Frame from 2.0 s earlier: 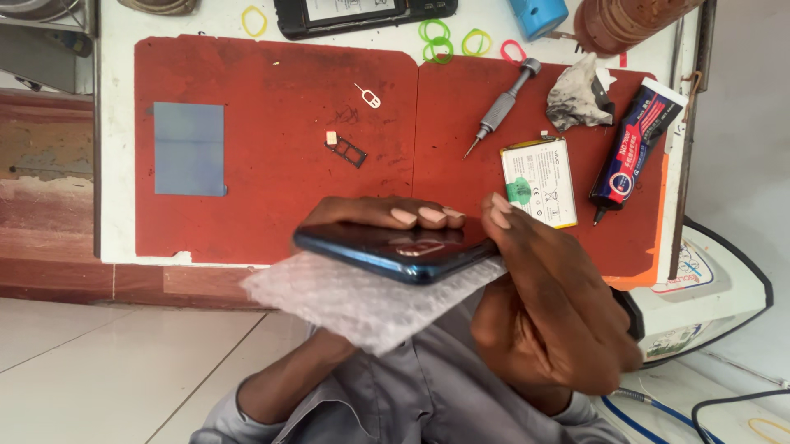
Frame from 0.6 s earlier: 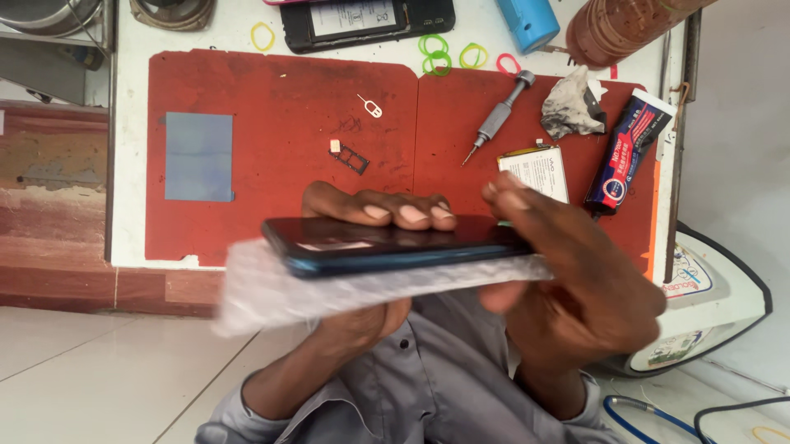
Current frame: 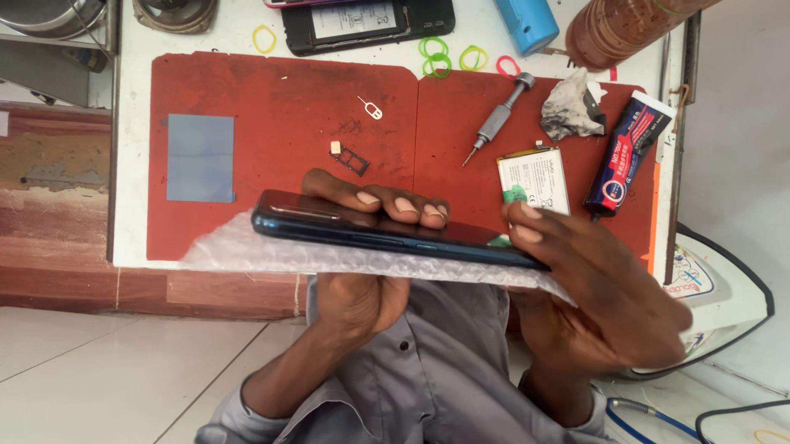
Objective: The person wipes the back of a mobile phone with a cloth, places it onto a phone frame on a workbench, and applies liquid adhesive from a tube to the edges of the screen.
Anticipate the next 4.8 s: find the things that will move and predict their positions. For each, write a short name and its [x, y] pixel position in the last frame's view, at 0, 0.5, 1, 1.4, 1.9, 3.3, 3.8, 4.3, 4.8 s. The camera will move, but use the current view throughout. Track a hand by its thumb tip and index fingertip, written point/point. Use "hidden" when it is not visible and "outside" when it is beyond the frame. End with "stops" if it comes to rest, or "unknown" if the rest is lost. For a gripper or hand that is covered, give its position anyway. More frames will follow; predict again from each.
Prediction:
blue smartphone: [397, 234] [403, 269] [413, 275] [473, 276] [510, 269] [506, 214] [505, 211] [483, 222] [470, 209]
bubble wrap pouch: [377, 261] [373, 327] [377, 341] [449, 326] [499, 324] [357, 166] [392, 174] [415, 176] [417, 154]
left hand: [357, 238]/[366, 216] [386, 295]/[410, 239] [406, 298]/[416, 240] [461, 284]/[468, 232] [487, 281]/[477, 221] [366, 158]/[287, 77] [391, 175]/[399, 147] [414, 194]/[425, 158] [398, 187]/[422, 152]
right hand: [504, 253]/[536, 219] [464, 273]/[512, 225] [495, 262]/[523, 246] [509, 292]/[548, 262] [567, 325]/[584, 255] [567, 208]/[492, 167] [561, 205]/[496, 161] [537, 205]/[460, 187] [525, 210]/[449, 178]

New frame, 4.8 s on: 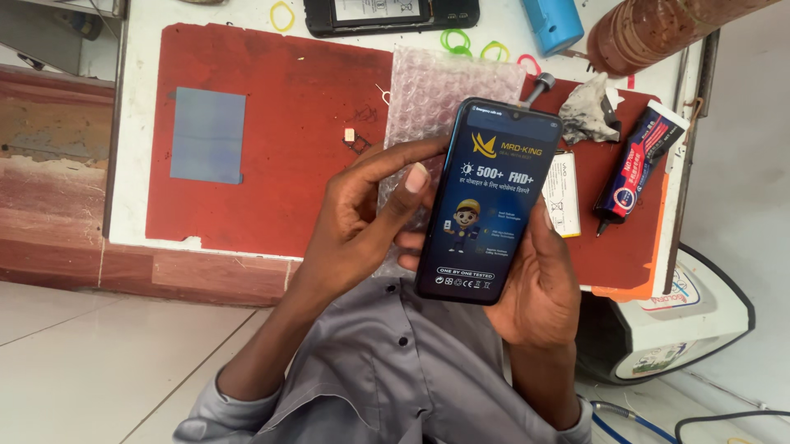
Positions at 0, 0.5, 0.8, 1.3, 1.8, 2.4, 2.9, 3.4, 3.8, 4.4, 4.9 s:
blue smartphone: [488, 202] [492, 194] [498, 193] [475, 219] [481, 212] [478, 214] [481, 202] [488, 203] [491, 198] [484, 258] [481, 211]
bubble wrap pouch: [438, 142] [438, 144] [430, 153] [447, 97] [444, 104] [444, 111] [430, 117] [418, 110] [418, 109] [421, 111] [404, 109]
left hand: [419, 175]/[442, 141] [415, 162]/[450, 140] [416, 170]/[443, 141] [476, 137]/[463, 105] [455, 168]/[457, 111] [418, 131]/[451, 108] [406, 133]/[433, 112] [404, 136]/[424, 109] [409, 139]/[422, 110] [409, 139]/[424, 113] [399, 132]/[410, 102]
right hand: [546, 205]/[467, 169] [493, 274]/[506, 140] [513, 258]/[508, 146] [571, 218]/[509, 160] [571, 207]/[512, 153] [474, 252]/[491, 150] [466, 321]/[494, 150] [517, 239]/[504, 148] [545, 225]/[505, 144] [573, 183]/[493, 198] [541, 196]/[476, 158]

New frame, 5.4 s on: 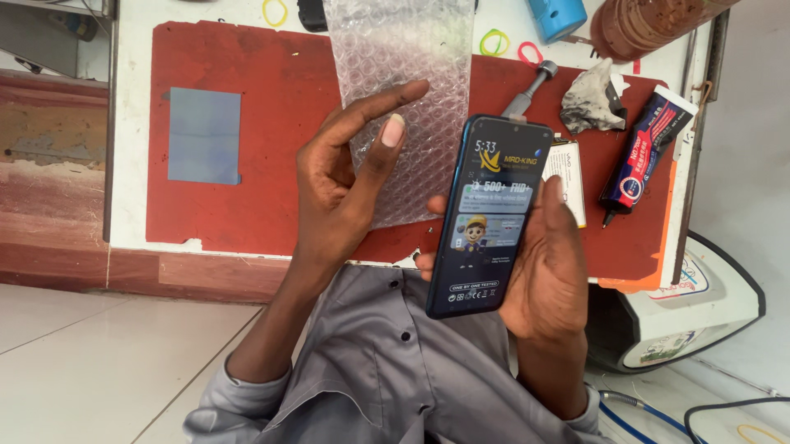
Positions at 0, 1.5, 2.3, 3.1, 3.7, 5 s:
blue smartphone: [490, 217] [521, 223] [504, 214] [541, 218] [626, 192] [534, 205]
bubble wrap pouch: [405, 109] [401, 109] [403, 106] [340, 106] [394, 132] [497, 139]
left hand: [400, 132]/[411, 102] [401, 129]/[408, 99] [403, 125]/[410, 97] [317, 108]/[301, 62] [379, 139]/[332, 74] [479, 240]/[484, 207]
right hand: [559, 186]/[486, 162] [593, 211]/[512, 150] [472, 333]/[507, 153] [610, 227]/[536, 171] [687, 220]/[627, 157] [531, 219]/[621, 149]

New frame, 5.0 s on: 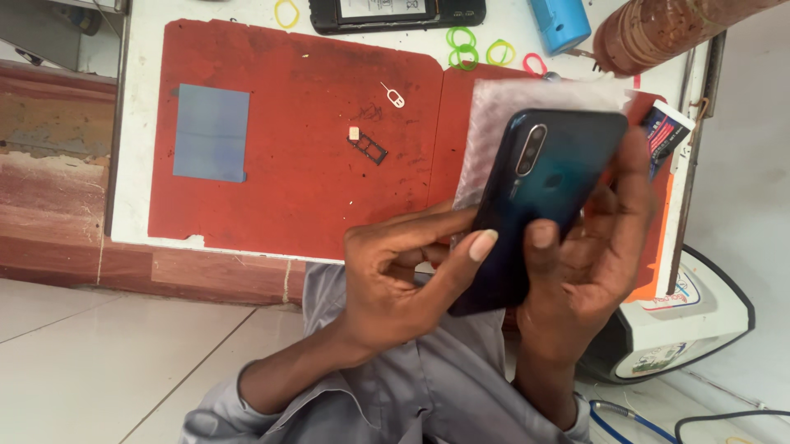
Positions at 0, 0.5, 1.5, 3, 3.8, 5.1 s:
blue smartphone: [537, 207] [514, 199] [435, 212] [266, 181] [280, 197] [270, 205]
bubble wrap pouch: [500, 142] [537, 181] [567, 234] [467, 184] stops
black SIM tray: [369, 148] [369, 148] [369, 148] [369, 148] [397, 149] [319, 181]
small SIM card: [354, 133] [354, 133] [354, 133] [354, 133] [354, 133] [365, 163]
left hand: [482, 241]/[486, 209] [470, 202]/[463, 191] [407, 213]/[429, 177] [186, 158]/[313, 96] [229, 150]/[308, 106] [315, 189]/[312, 198]
right hand: [533, 222]/[623, 152] [519, 217]/[550, 176] [597, 258]/[585, 229] [455, 148]/[502, 102] [410, 161]/[427, 149] [363, 172]/[372, 158]

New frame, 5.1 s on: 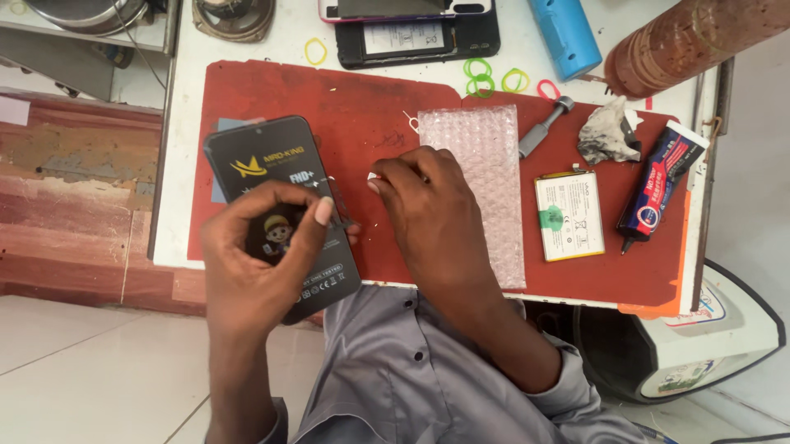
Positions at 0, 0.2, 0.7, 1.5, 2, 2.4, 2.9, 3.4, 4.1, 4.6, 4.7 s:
blue smartphone: [284, 217] [306, 220] [397, 209] [417, 212] [454, 236] [487, 268] [479, 270] [476, 258] [472, 238] [435, 268] [435, 266]
black SIM tray: [331, 195] [356, 189] [460, 232] [457, 239] [556, 231] [537, 250] [491, 261] [498, 242] [509, 210] [511, 204] [511, 203]
small SIM card: [373, 178] [371, 188] [480, 202] [460, 229] hidden hidden hidden hidden hidden hidden hidden
left hand: [327, 202]/[324, 211] [355, 210]/[352, 218] [448, 238]/[435, 225] [452, 249]/[450, 227] [461, 259]/[474, 186] [454, 293]/[483, 235] [448, 295]/[471, 236] [430, 294]/[447, 271] [480, 258]/[488, 240] [482, 259]/[464, 268] [494, 257]/[471, 269]
right hand: [371, 186]/[380, 173] [376, 187]/[388, 178] [490, 210]/[487, 184] [472, 233]/[468, 213] [565, 223]/[564, 218] [543, 249]/[549, 222] [527, 262]/[505, 242] [552, 309]/[480, 221] [523, 231]/[513, 168] [502, 285]/[512, 168] [498, 278]/[515, 163]

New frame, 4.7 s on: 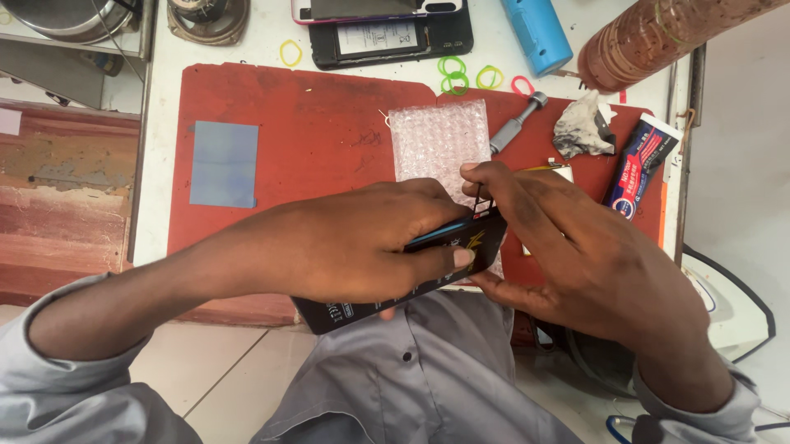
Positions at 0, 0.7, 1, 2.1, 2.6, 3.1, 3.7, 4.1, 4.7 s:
blue smartphone: [413, 266] [459, 251] [461, 267] [455, 259] [461, 256] [413, 236] [394, 210] [405, 204] [400, 202]
black SIM tray: [484, 201] [492, 221] [477, 246] hidden hidden hidden hidden hidden hidden
left hand: [470, 255]/[451, 269] [453, 270]/[456, 266] [455, 286]/[450, 284] [466, 273]/[470, 263] [463, 277]/[469, 267] [445, 229]/[435, 226] [413, 165]/[429, 160] [424, 162]/[440, 149] [425, 155]/[438, 147]
right hand: [478, 277]/[486, 161] [503, 289]/[482, 192] [495, 257]/[486, 222] [487, 325]/[469, 217] [469, 267]/[498, 236] [656, 188]/[744, 141] [655, 148]/[711, 112] [650, 127]/[699, 89] [656, 125]/[701, 85]

